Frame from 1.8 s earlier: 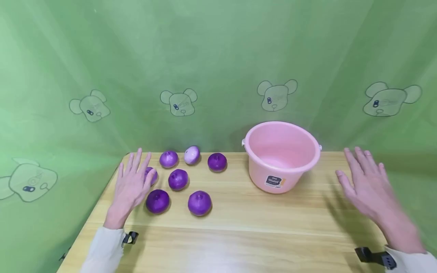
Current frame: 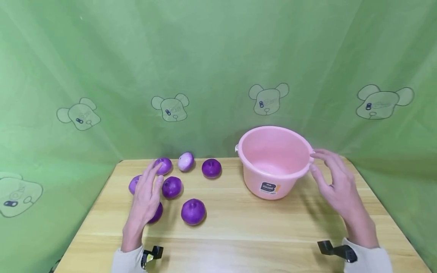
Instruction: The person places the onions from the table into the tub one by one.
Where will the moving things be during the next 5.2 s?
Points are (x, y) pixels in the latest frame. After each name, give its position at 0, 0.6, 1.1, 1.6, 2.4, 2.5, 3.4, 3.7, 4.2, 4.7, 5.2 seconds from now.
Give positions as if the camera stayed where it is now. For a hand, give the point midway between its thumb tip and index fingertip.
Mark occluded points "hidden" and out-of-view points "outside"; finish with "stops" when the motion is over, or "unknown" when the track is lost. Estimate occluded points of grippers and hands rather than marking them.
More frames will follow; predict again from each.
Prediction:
left hand: (173, 169) (184, 174) (188, 176) (186, 176) (185, 175) (185, 175) (193, 179) (195, 181) (201, 186) (205, 190) (209, 199)
right hand: (320, 160) (315, 162) (312, 165) stops

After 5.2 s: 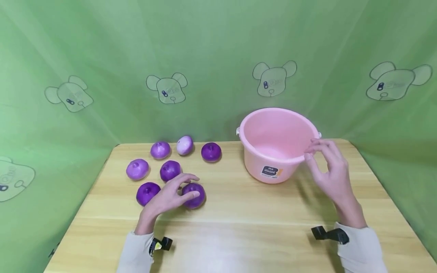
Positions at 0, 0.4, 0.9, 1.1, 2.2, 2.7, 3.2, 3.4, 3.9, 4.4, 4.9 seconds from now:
purple onion: (194, 196) (194, 196) (194, 196) (194, 195) (191, 182) (189, 168) (189, 158) (189, 156) (195, 151) (200, 148) (206, 147)
left hand: (210, 185) (212, 192) (214, 195) (214, 195) (211, 181) (210, 166) (210, 157) (209, 154) (214, 148) (218, 146) (225, 145)

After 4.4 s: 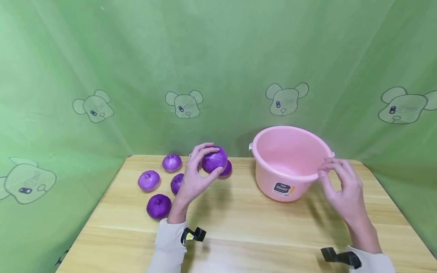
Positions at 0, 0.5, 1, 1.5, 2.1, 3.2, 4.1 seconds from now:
purple onion: (214, 160) (220, 160) (225, 160) (231, 159) (241, 157) (256, 153) (267, 149)
left hand: (232, 159) (238, 159) (242, 159) (248, 158) (258, 157) (273, 152) (285, 148)

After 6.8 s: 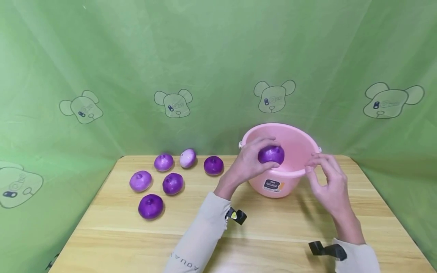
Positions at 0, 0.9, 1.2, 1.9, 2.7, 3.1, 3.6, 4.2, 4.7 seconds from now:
left hand: (289, 154) (283, 158) (278, 162) (264, 166) (245, 159) (241, 158) (237, 160) (236, 161) (233, 161)

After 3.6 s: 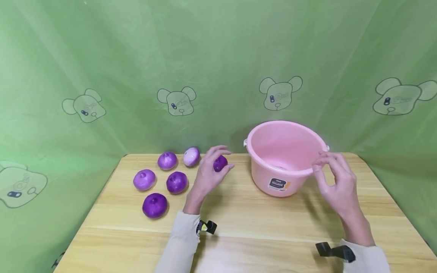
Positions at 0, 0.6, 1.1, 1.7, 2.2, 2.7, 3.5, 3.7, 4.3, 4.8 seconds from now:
left hand: (242, 159) (241, 160) (238, 160) (236, 161) stops

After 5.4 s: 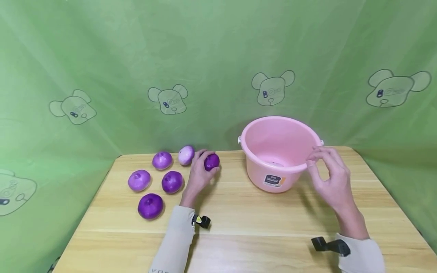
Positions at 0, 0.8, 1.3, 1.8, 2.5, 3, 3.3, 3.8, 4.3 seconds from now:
dark purple onion: (211, 162) (209, 158) (208, 157) (209, 155) (209, 154) (210, 152) stops
left hand: (227, 160) (225, 155) (224, 154) (225, 153) (227, 151) stops

